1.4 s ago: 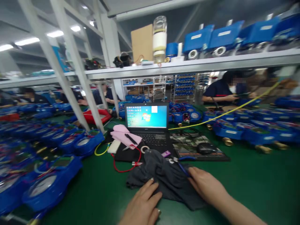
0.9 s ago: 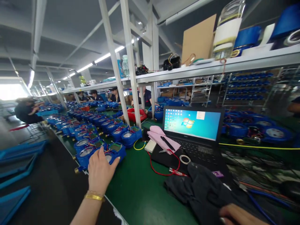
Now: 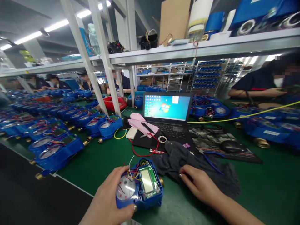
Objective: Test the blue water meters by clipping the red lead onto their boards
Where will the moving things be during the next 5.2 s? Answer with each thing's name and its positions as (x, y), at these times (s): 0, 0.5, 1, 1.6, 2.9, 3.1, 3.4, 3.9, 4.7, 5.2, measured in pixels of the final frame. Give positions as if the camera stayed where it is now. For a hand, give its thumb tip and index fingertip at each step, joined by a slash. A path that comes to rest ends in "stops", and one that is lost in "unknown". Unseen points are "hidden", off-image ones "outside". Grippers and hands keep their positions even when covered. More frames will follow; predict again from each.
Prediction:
blue water meter with open circuit board: (140, 186) (143, 187) (146, 188) (148, 189) (149, 187) (148, 186) (148, 185) (148, 186) (148, 184) (144, 187)
red test lead with grey clip: (153, 153) (150, 152) (154, 149) (167, 145) (158, 156) (159, 156) (159, 157) (160, 158) (160, 157) (158, 154)
left hand: (126, 202)/(128, 169) (126, 206)/(125, 168) (128, 171)/(136, 163) (157, 164)/(157, 178) (149, 196)/(154, 198) (148, 197)/(157, 201) (151, 198)/(158, 203) (146, 193)/(151, 198) (148, 196)/(158, 204) (149, 193)/(150, 204)
right hand: (182, 173)/(181, 177) (142, 135)/(143, 135) (155, 142)/(153, 142) (160, 162)/(160, 159) (161, 178)/(160, 180) (161, 178)/(160, 180) (162, 178)/(161, 181) (164, 179)/(163, 180) (163, 178)/(161, 178) (163, 179)/(160, 175)

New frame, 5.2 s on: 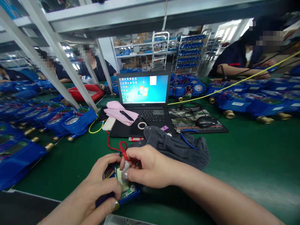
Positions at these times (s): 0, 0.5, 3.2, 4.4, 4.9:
red test lead with grey clip: (123, 151) (125, 152) hidden (126, 149) (125, 160)
left hand: (114, 195)/(117, 206) (116, 190)/(120, 194) unknown

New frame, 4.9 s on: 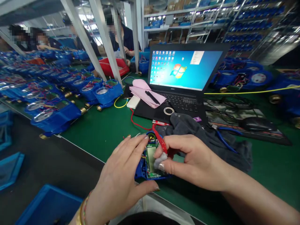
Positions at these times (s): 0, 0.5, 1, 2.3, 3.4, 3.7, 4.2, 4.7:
red test lead with grey clip: (159, 137) (153, 142) (151, 143) (161, 132) (153, 142) (152, 142) (150, 143) (146, 147)
left hand: (154, 181)/(149, 140) (156, 183)/(150, 143) (159, 182)/(150, 144) (162, 195)/(151, 153) (159, 180)/(146, 141) (159, 179)/(146, 141) (157, 175)/(147, 141) (154, 171)/(147, 141)
right hand: (160, 162)/(158, 164) (156, 166)/(154, 171) (154, 168)/(153, 175) (154, 156)/(152, 154) (156, 164)/(154, 169) (155, 164)/(154, 170) (155, 164)/(154, 170) (155, 169)/(154, 176)

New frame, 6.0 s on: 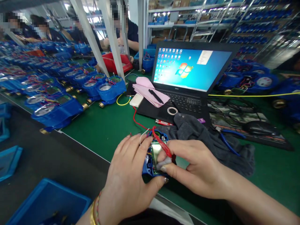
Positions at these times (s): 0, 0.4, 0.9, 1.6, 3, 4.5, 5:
red test lead with grey clip: (159, 141) (161, 143) (161, 141) (161, 140) (162, 140) (151, 151) (149, 152)
left hand: (161, 173)/(152, 140) (160, 171)/(153, 140) (161, 169)/(153, 137) (161, 169)/(152, 137) (160, 167)/(153, 137) (154, 169)/(150, 140) (154, 172)/(150, 141)
right hand: (163, 164)/(163, 168) (165, 164)/(165, 170) (164, 162)/(162, 166) (164, 162)/(163, 165) (165, 160)/(165, 164) (163, 165)/(169, 182) (161, 170)/(166, 182)

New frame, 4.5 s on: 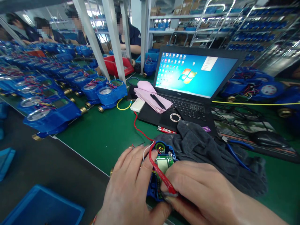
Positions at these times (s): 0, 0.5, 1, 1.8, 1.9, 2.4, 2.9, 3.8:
red test lead with grey clip: (156, 167) (154, 169) (172, 148) (193, 132) (186, 138) (168, 152) (167, 153) (165, 153)
left hand: (159, 188)/(155, 153) (159, 191)/(155, 154) (164, 199)/(159, 151) (86, 178)/(91, 195) (105, 172)/(107, 164) (156, 194)/(154, 156) (159, 194)/(155, 158) (160, 191)/(155, 158)
right hand: (172, 188)/(180, 210) (169, 193)/(176, 210) (170, 180)/(171, 183) (187, 161)/(185, 160) (184, 170)/(180, 167) (174, 182)/(175, 191) (170, 181)/(173, 192) (169, 179)/(167, 190)

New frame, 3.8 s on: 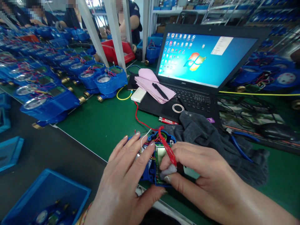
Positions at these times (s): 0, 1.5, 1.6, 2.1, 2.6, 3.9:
red test lead with grey clip: (165, 143) (157, 147) stops
left hand: (158, 180)/(154, 148) (152, 176)/(152, 148) (152, 176)/(152, 149) (155, 179)/(155, 149) stops
right hand: (168, 169)/(166, 180) (174, 171)/(166, 177) (171, 172)/(164, 177) (168, 170)/(165, 181) stops

